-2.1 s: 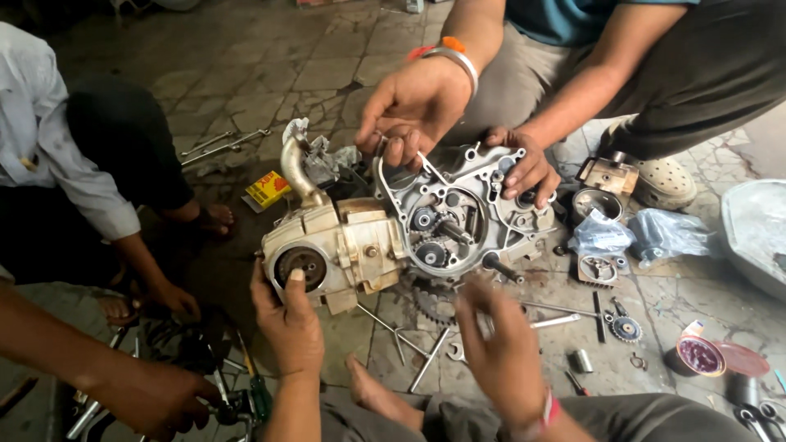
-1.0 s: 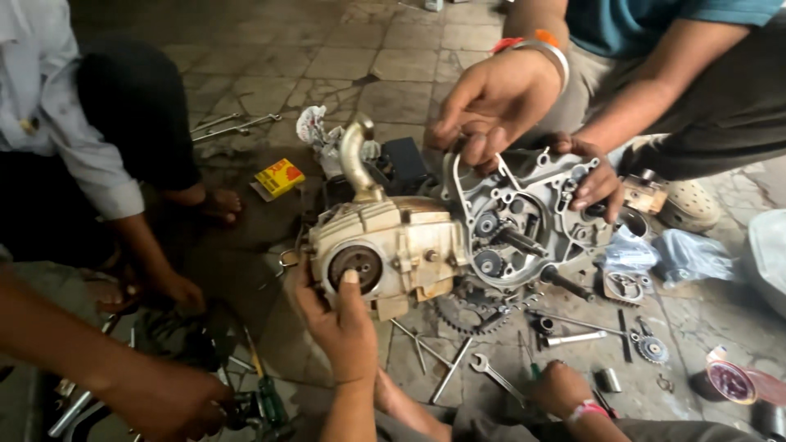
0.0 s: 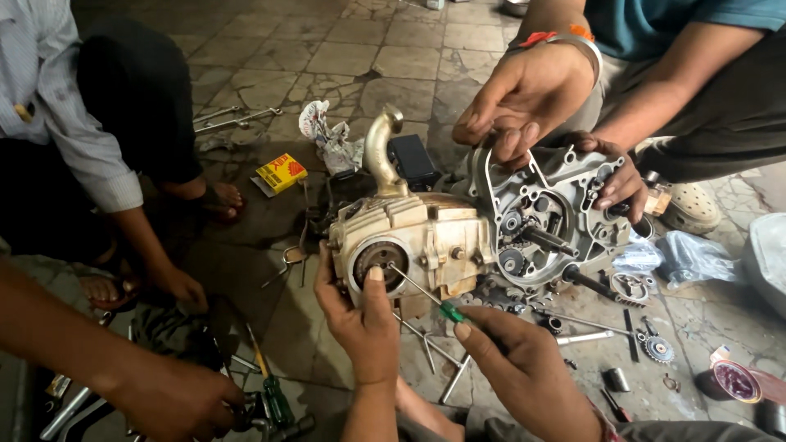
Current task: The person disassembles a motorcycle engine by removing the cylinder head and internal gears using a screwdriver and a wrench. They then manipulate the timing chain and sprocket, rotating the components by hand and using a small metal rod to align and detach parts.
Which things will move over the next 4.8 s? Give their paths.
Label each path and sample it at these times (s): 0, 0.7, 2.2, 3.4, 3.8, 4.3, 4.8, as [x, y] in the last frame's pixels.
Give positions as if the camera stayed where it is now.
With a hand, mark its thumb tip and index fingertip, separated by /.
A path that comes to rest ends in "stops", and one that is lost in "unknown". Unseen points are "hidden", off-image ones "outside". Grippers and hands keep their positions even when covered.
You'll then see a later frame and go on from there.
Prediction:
green-handled screwdriver: [442, 306] [433, 305] [400, 311] [401, 310] [390, 307] [387, 305] [392, 311]
right hand: [466, 331]/[457, 320] [437, 329]/[433, 314] [386, 329]/[412, 331] [382, 320]/[403, 322] [375, 325]/[399, 325] [374, 324]/[399, 323] [382, 325]/[406, 326]

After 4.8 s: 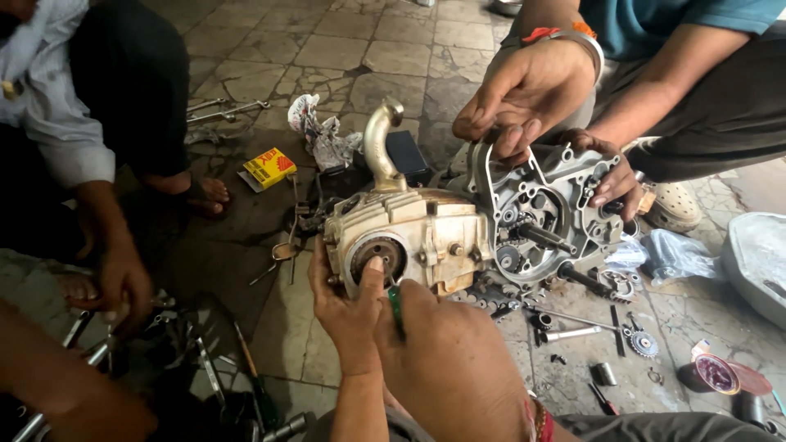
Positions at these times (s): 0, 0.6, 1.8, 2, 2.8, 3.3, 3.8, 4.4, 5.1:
green-handled screwdriver: [394, 302] [645, 278] [575, 212] stops
right hand: [385, 316]/[410, 316] [637, 323]/[628, 280] [592, 241]/[585, 219] [590, 245]/[583, 221] [590, 244]/[582, 222] stops

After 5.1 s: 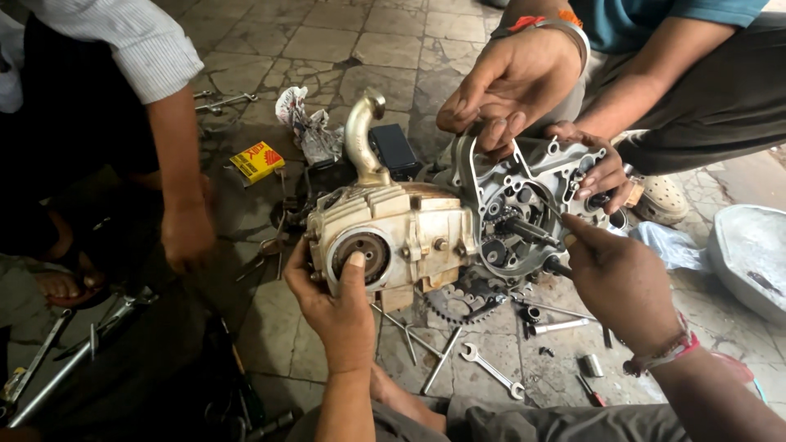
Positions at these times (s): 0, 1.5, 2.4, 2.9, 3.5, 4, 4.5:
right hand: [569, 243]/[565, 222] [570, 248]/[563, 221] [569, 250]/[563, 224] [567, 248]/[562, 221] [567, 247]/[561, 221] [569, 241]/[565, 216] [630, 307]/[606, 274]

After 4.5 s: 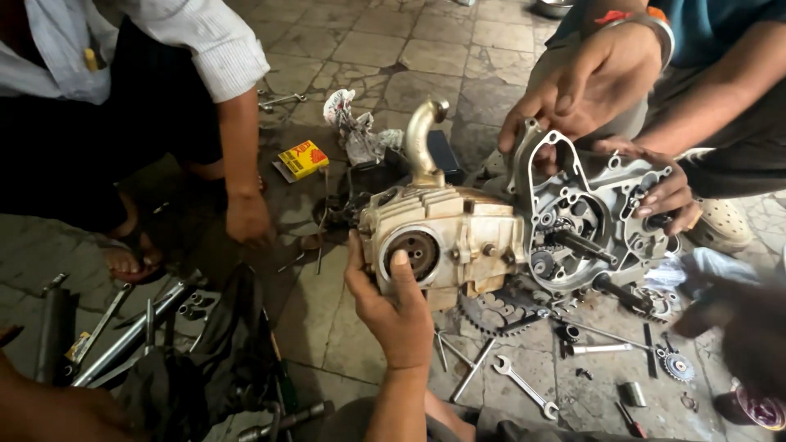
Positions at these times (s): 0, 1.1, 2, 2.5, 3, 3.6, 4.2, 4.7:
green-handled screwdriver: hidden [420, 286] [422, 313] [421, 312] [433, 318] [453, 308] [425, 309] [413, 308]
left hand: [397, 257]/[352, 238] [398, 259]/[351, 239] [420, 266]/[350, 243] [409, 272]/[351, 243] [403, 267]/[354, 241] [400, 265]/[351, 241] [404, 266]/[358, 245] [415, 271]/[357, 246]
right hand: [686, 334]/[660, 297] [417, 296]/[407, 263] [421, 291]/[399, 272] [411, 289]/[391, 279] [438, 330]/[423, 287] [479, 313]/[470, 263] [413, 307]/[410, 258] [410, 306]/[396, 274]

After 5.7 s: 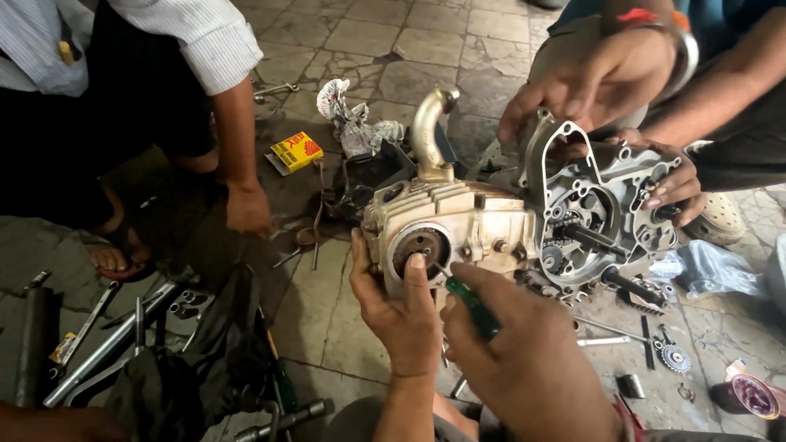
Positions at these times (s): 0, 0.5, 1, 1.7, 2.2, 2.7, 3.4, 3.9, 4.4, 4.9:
green-handled screwdriver: [465, 298] [430, 316] [556, 354] [523, 361] [538, 356] [538, 356] [538, 356] [538, 356] hidden hidden
left hand: [413, 260]/[358, 236] [414, 261]/[359, 240] [411, 268]/[356, 237] [411, 275]/[352, 240] [374, 266]/[355, 228] [345, 308]/[349, 267] [474, 338]/[463, 342] [513, 348]/[505, 375] [493, 350]/[500, 352] [486, 345]/[494, 347]
right hand: [448, 311]/[455, 271] [414, 299]/[427, 285] [551, 373]/[540, 332] [522, 371]/[520, 367] [558, 426]/[565, 400] outside [577, 371]/[588, 369] [507, 389]/[510, 377] [504, 373]/[504, 352] [497, 365]/[494, 354]

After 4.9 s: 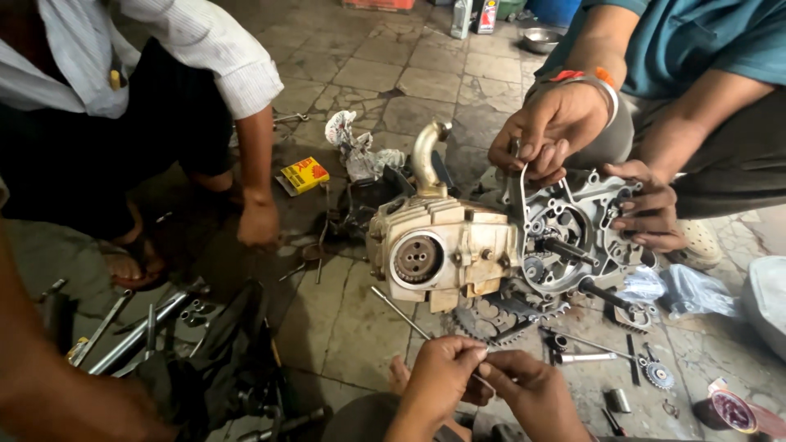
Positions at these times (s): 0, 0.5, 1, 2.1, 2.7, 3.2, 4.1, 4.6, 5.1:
motorcycle engine with cylinder head: [508, 237] [508, 237] [513, 243] stops
small sprocket bolt: [484, 354] [454, 283] [430, 262] hidden hidden hidden hidden [428, 259] [428, 259]
left hand: [479, 350]/[486, 353] [398, 308]/[404, 304] [378, 268]/[384, 261] [378, 271]/[379, 263] [375, 270]/[377, 268] [379, 279]/[379, 279] [381, 275]/[381, 272] [461, 335]/[462, 348] [466, 335]/[468, 330]
right hand: [489, 371]/[487, 361] [471, 301]/[469, 284] [439, 273]/[436, 261] [422, 260]/[451, 278] [419, 272]/[443, 274] [432, 279]/[451, 276] [435, 270]/[456, 284] [480, 359]/[480, 341] [476, 362]/[472, 358]

